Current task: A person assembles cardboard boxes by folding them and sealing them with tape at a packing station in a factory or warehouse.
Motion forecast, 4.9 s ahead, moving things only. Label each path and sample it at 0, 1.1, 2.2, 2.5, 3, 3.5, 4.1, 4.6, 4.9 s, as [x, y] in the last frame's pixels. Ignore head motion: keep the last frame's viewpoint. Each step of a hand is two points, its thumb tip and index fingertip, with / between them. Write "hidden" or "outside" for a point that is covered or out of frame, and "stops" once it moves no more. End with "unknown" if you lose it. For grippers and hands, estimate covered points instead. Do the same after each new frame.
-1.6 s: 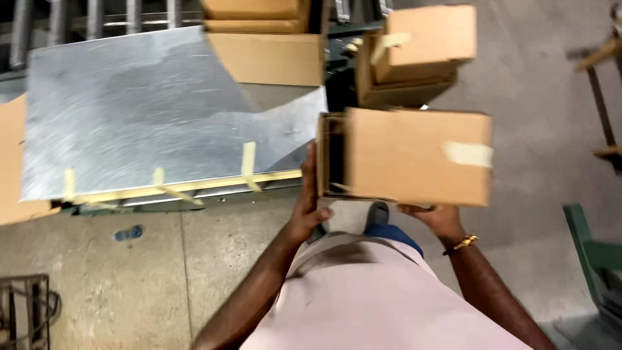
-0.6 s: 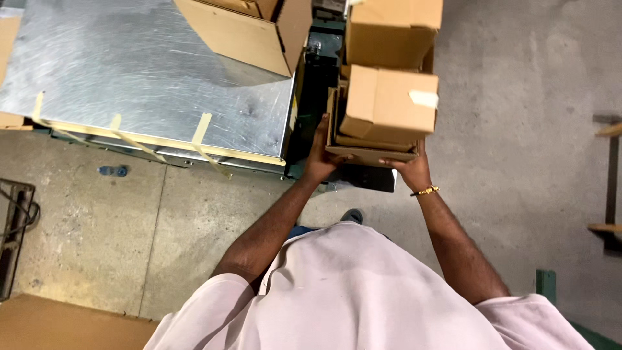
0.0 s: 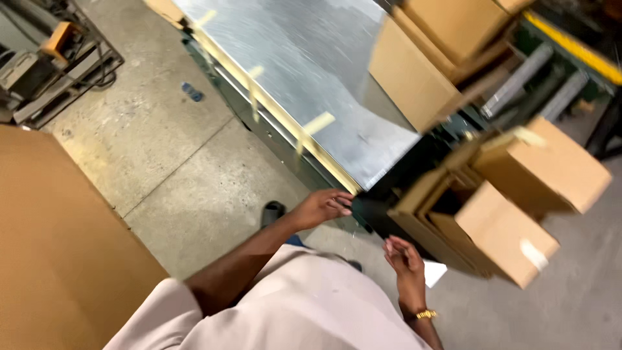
strip of masking tape: [254, 91] [254, 91] [254, 91] [254, 91] [254, 91] [254, 91] [254, 91] [255, 83] [229, 52]
left hand: [349, 213]/[354, 197] [161, 12]/[165, 11] outside outside outside outside outside outside outside
right hand: [393, 244]/[392, 235] [202, 4]/[207, 4] outside outside [286, 26]/outside [274, 4]/outside [272, 60]/[268, 70] [242, 97]/[248, 106] [229, 65]/[227, 70]

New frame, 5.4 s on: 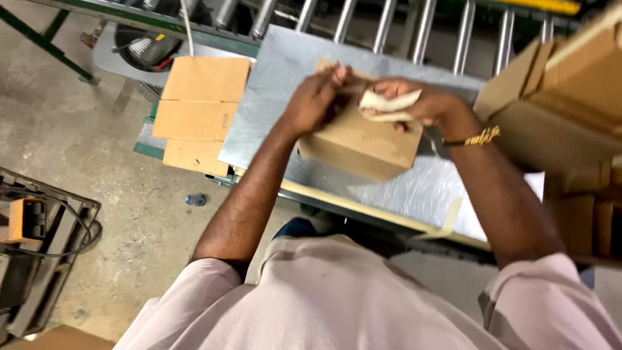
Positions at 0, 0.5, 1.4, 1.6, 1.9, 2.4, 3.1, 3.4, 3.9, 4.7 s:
strip of masking tape: [391, 103] [379, 110] [347, 105] [347, 104] [352, 103] [375, 107] [379, 111] [382, 109] [379, 110] [367, 113]
left hand: [345, 79]/[352, 69] [360, 101]/[353, 87] [306, 90]/[302, 96] [305, 89]/[297, 95] [309, 92]/[305, 88] [307, 94]/[307, 89] [334, 104]/[327, 95] [349, 113]/[333, 92] [348, 111]/[333, 92] [321, 94]/[304, 92]
right hand: [370, 112]/[364, 105] [371, 101]/[365, 100] [364, 111]/[364, 99] [363, 107]/[366, 93] [370, 107]/[371, 91] [433, 126]/[438, 114] [430, 121]/[426, 114] [434, 119]/[430, 107] [431, 125]/[429, 113] [420, 135]/[439, 122]

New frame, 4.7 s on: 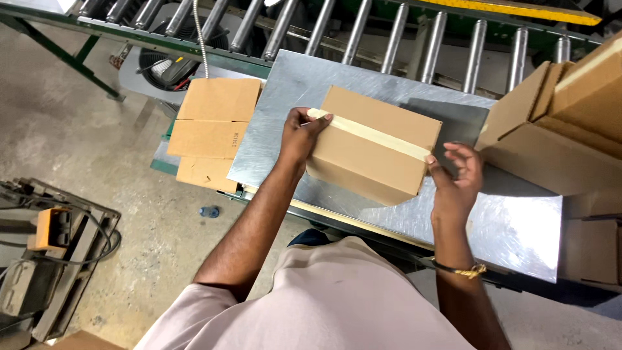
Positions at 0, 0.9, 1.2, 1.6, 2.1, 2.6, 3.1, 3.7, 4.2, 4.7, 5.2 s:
medium cardboard box: [373, 146] [371, 143] [372, 144] [377, 144] [374, 145] [370, 142] [409, 125] [416, 97] stops
small cardboard box: [213, 119] [213, 119] [213, 119] [213, 119] [213, 119] [213, 119] [213, 119] [213, 119] [225, 125] [159, 85] [220, 143]
left hand: [327, 116]/[311, 113] [308, 108]/[306, 114] [314, 119]/[310, 122] [376, 167]/[372, 135] [353, 156]/[336, 124] [313, 152]/[311, 122] [324, 109]/[346, 99] [293, 106]/[296, 106] [189, 148]/[178, 166] [102, 116]/[93, 120] [143, 136]/[161, 107]
right hand: [426, 157]/[445, 144] [413, 157]/[443, 126] [417, 157]/[449, 133] [417, 158]/[448, 126] [397, 175]/[420, 135] [385, 198]/[417, 165] [523, 129]/[461, 132] [460, 148]/[465, 136] [339, 162]/[337, 158] [268, 155]/[272, 146] [284, 174]/[333, 138]

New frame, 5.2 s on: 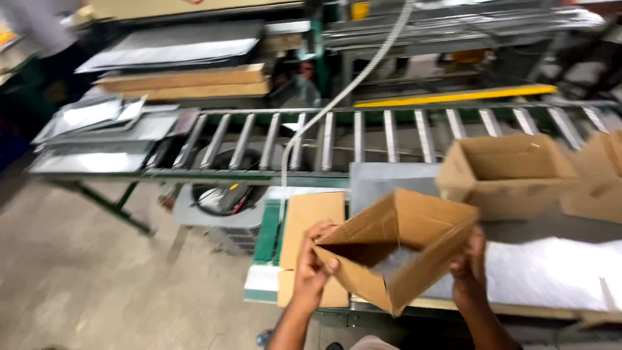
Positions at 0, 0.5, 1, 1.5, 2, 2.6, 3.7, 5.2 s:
small cardboard box: [397, 248] [544, 250] [543, 247] [526, 243] [517, 242] [527, 242] [512, 241] [499, 244]
strip of masking tape: [406, 279] [406, 279] [406, 279] [406, 279] [393, 285] [489, 240] [478, 246] [482, 235]
left hand: [332, 257]/[326, 228] [496, 260]/[479, 219] [492, 224]/[508, 220] [404, 272]/[404, 275] [402, 300]/[401, 306] [540, 222]/[538, 225] [522, 231]/[520, 231] [437, 250]/[430, 262]
right hand: [449, 264]/[466, 221] [586, 283]/[572, 230] [538, 254]/[550, 231] [543, 243]/[535, 223] [536, 242]/[531, 224] [569, 223]/[539, 219] [571, 230]/[572, 214] [569, 263]/[544, 226]

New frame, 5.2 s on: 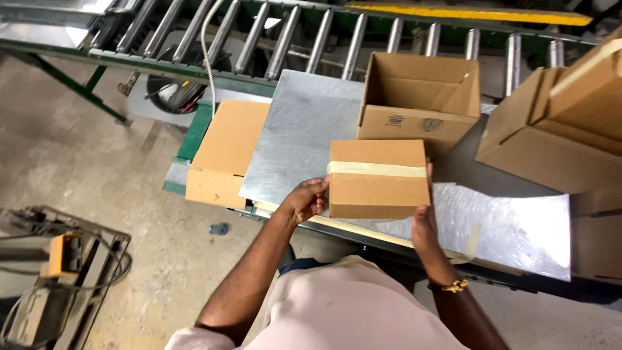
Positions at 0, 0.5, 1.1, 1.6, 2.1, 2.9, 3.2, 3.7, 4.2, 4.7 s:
small cardboard box: [379, 179] [370, 179] [354, 196] [285, 125] [299, 97] stops
long narrow cardboard box: [225, 154] [225, 154] [225, 154] [225, 154] [233, 149] [225, 180] [218, 208] [418, 196] [421, 187] [404, 194]
strip of masking tape: [375, 169] [368, 173] [350, 138] hidden hidden hidden hidden hidden hidden hidden
left hand: [332, 177]/[325, 187] [333, 220]/[320, 168] [287, 223]/[310, 181] [238, 110]/[256, 114] [220, 131]/[209, 135] unknown
right hand: [421, 206]/[427, 169] [411, 209]/[414, 185] [407, 193]/[398, 172] [343, 106]/[325, 135] [349, 139]/[349, 141] [311, 193]/[322, 173] [326, 244]/[380, 179] [503, 238]/[528, 205] [507, 233]/[486, 211] [492, 222]/[534, 221]

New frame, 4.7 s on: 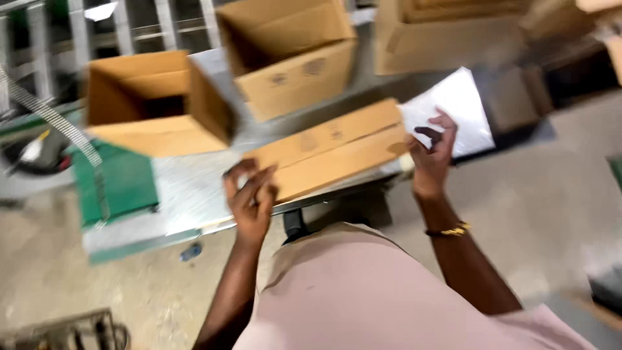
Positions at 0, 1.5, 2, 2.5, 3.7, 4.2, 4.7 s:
long narrow cardboard box: [326, 151] [331, 159] [338, 162] [329, 153] [327, 150] [335, 149] [335, 146]
strip of masking tape: hidden [350, 139] [334, 140] [314, 146] [324, 146] [335, 145] [335, 144]
left hand: [277, 182]/[261, 165] [306, 155]/[274, 156] [304, 151]/[297, 152] [248, 168]/[246, 170] [249, 165]/[240, 171] [257, 163]/[245, 172] [256, 162]/[245, 172]
right hand: [409, 138]/[442, 118] [345, 146]/[331, 144] [350, 146]/[326, 140] [350, 136]/[327, 128] [392, 133]/[377, 113] [404, 132]/[409, 111] [401, 129]/[418, 108]

